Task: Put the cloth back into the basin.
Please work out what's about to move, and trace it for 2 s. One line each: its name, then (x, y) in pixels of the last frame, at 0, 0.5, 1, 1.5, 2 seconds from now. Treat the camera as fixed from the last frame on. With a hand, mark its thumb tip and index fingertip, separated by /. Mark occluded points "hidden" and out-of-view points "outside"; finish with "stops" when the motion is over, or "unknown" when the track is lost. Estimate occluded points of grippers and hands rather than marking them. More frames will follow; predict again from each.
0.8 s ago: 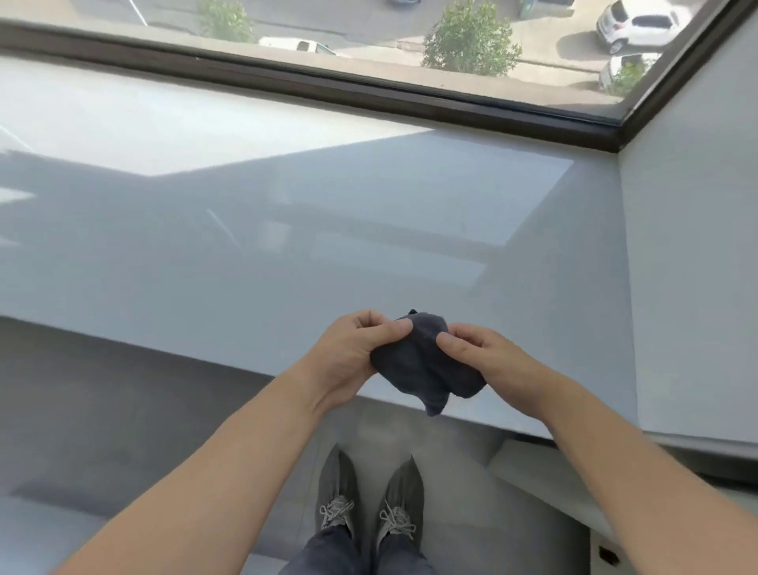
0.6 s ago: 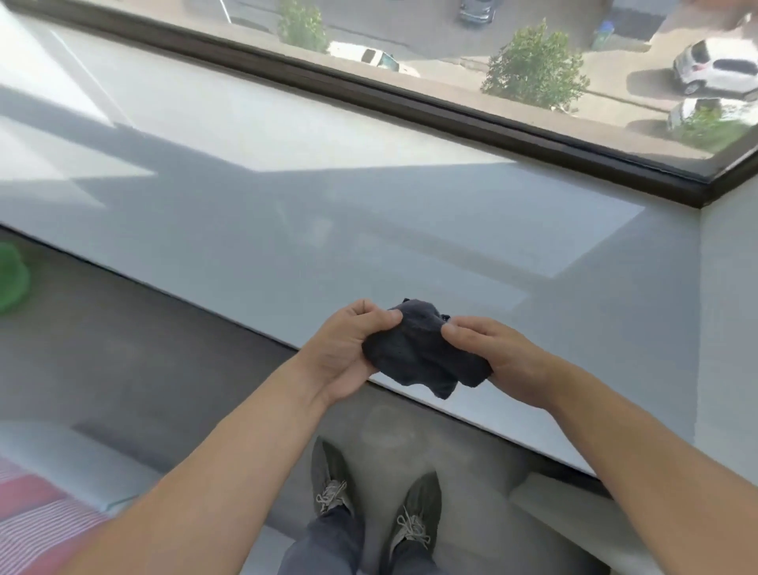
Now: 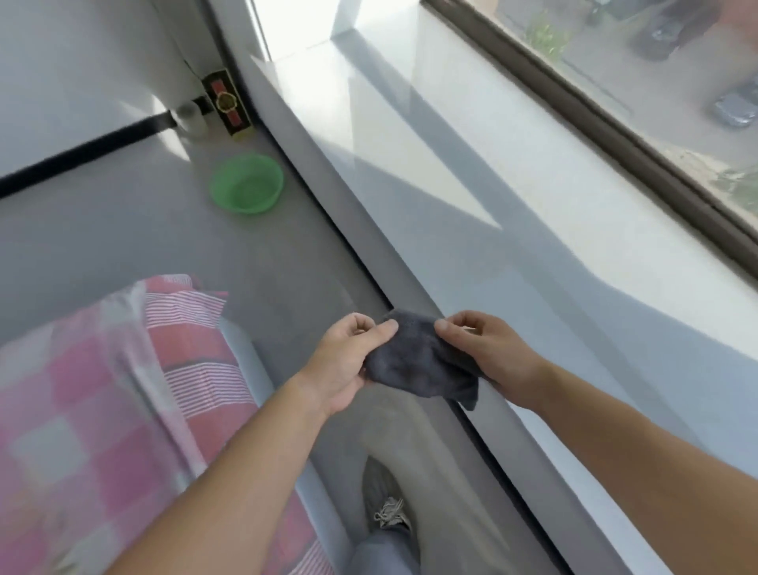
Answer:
dark grey cloth: (422, 358) (246, 175) (161, 111) (191, 113) (229, 158)
left hand: (396, 322)/(373, 333) (215, 161)/(199, 170) (130, 89)/(126, 106) (175, 101)/(170, 106) (224, 148)/(219, 150)
right hand: (432, 323)/(440, 340) (257, 159)/(267, 174) (182, 112)/(181, 111) (204, 119)/(207, 118) (240, 162)/(242, 162)

